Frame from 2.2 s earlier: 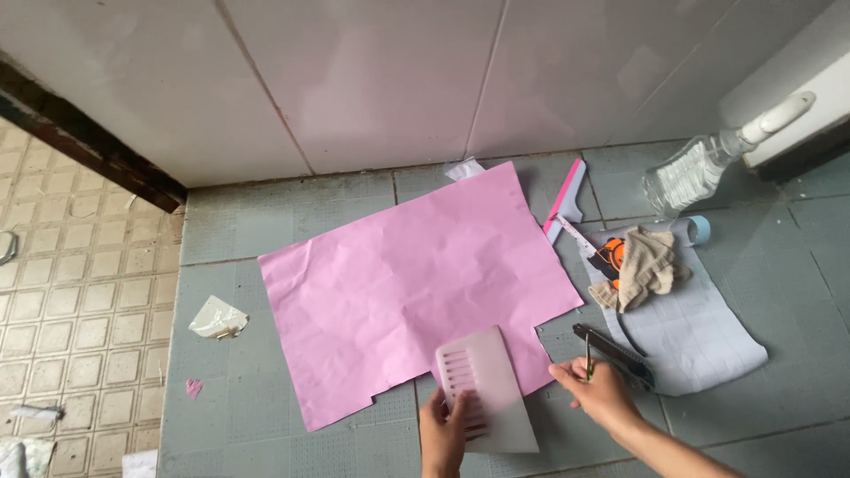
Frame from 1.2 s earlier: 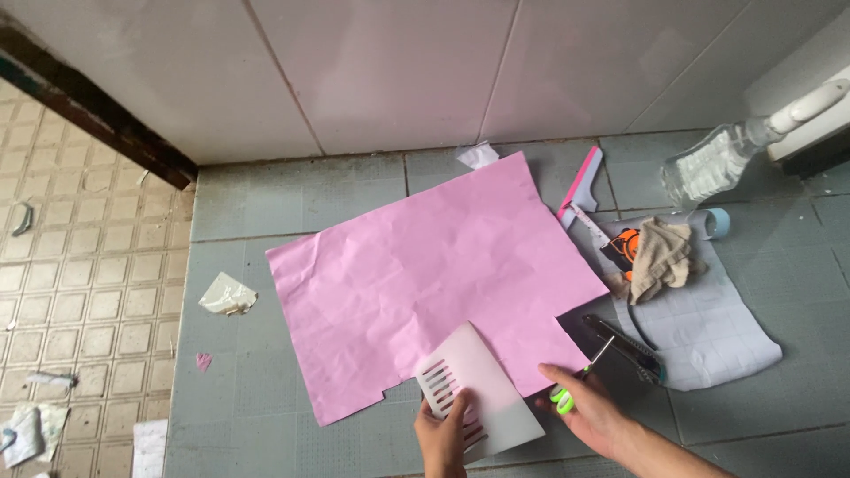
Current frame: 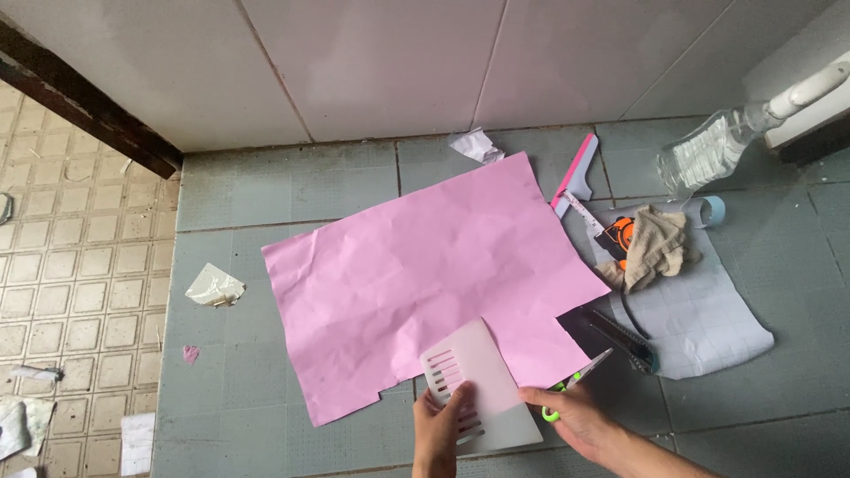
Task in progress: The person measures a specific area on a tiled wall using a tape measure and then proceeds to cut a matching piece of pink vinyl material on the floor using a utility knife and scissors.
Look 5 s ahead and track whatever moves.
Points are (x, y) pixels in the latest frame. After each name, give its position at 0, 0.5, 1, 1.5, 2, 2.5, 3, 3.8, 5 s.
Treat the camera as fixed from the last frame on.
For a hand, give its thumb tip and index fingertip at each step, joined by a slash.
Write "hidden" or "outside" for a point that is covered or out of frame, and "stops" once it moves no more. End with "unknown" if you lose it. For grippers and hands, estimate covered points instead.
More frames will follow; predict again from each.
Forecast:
green-handled scissors: (571, 384) (572, 383) (570, 381) (570, 376) (570, 375) (577, 385) (570, 389) (567, 385) (593, 416)
left hand: (468, 385)/(462, 389) (472, 382)/(467, 381) (472, 382)/(466, 376) (470, 380)/(464, 376) (471, 377)/(464, 373) (473, 378)/(467, 372) (466, 378)/(461, 374) (466, 376)/(464, 376) (467, 374)/(461, 370)
right hand: (524, 397)/(519, 389) (527, 396)/(524, 374) (532, 385)/(527, 379) (530, 386)/(525, 379) (529, 388)/(526, 378) (533, 401)/(534, 372) (527, 398)/(528, 373) (528, 399)/(528, 377) (581, 429)/(567, 432)

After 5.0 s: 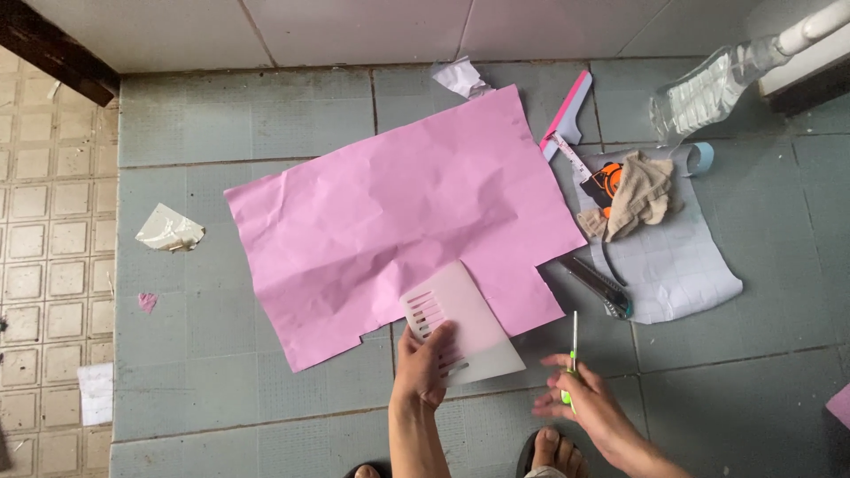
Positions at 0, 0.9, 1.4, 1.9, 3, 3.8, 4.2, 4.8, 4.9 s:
green-handled scissors: (572, 364) (559, 358) (555, 342) (542, 369) (545, 391) (535, 391) (535, 386) (527, 387) (527, 387)
white slotted plastic scraper: (461, 325) (463, 324) (465, 326) (461, 326) (457, 338) (457, 341) (450, 341) stops
left hand: (446, 325)/(440, 320) (446, 328)/(442, 321) (447, 328)/(443, 322) (445, 329)/(441, 325) (442, 339)/(437, 334) (436, 344)/(434, 339) (420, 338)/(430, 338) stops
right hand: (559, 376)/(545, 378) (552, 378)/(536, 356) (550, 346)/(537, 333) (533, 398)/(525, 365) (553, 409)/(524, 402) (537, 410)/(510, 397) (538, 406)/(510, 391) (532, 410)/(503, 395) (531, 409)/(503, 395)

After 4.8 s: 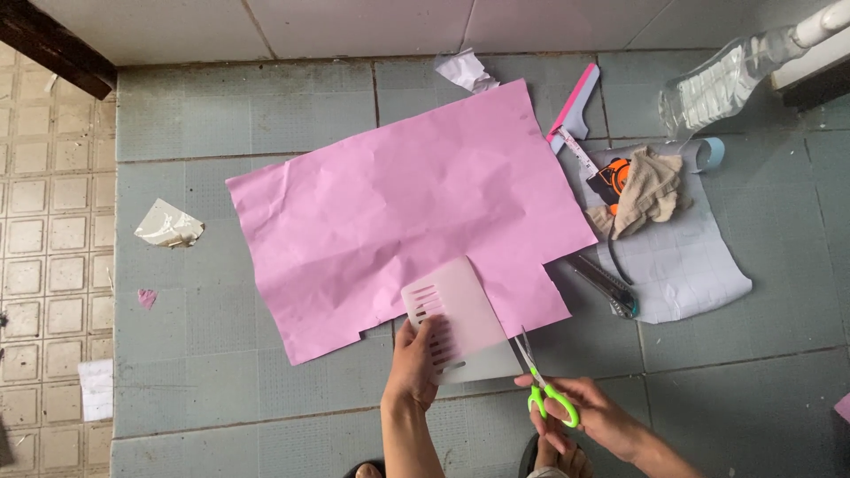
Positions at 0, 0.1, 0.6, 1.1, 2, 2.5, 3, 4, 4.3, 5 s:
green-handled scissors: (538, 377) (538, 377) (537, 377) (529, 376) (521, 374) (523, 372) (520, 371) (517, 368) stops
right hand: (542, 400)/(513, 383) (542, 400)/(513, 383) (541, 401)/(512, 383) (534, 404)/(505, 385) (525, 398)/(501, 382) (522, 393)/(501, 382) (520, 396)/(503, 386) (519, 395)/(534, 405) (518, 389)/(527, 404) (516, 387)/(525, 403)

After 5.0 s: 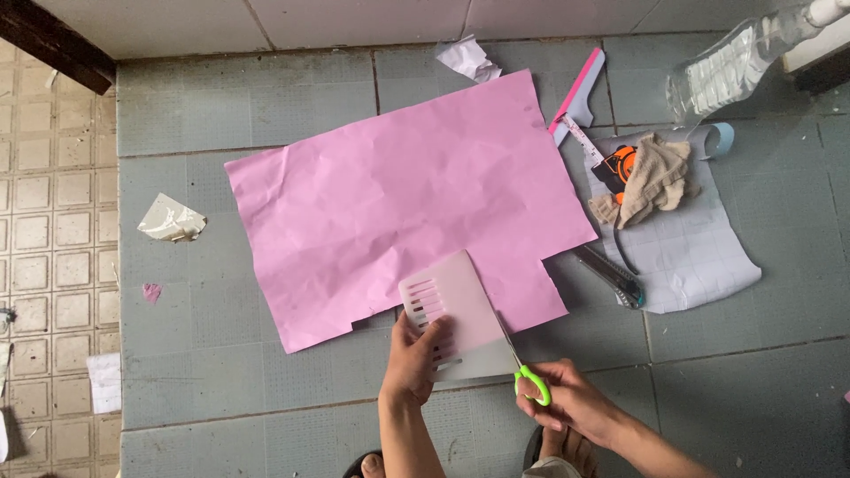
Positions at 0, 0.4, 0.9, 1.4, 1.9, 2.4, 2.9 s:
green-handled scissors: (519, 364) (517, 357) (516, 355) (514, 348) (512, 349) (512, 345) (512, 339)
right hand: (521, 386)/(530, 402) (526, 382)/(533, 391) (517, 374)/(521, 391) (516, 368)/(532, 382) (512, 364)/(520, 386) (512, 363)/(524, 379) (515, 357)/(522, 373)

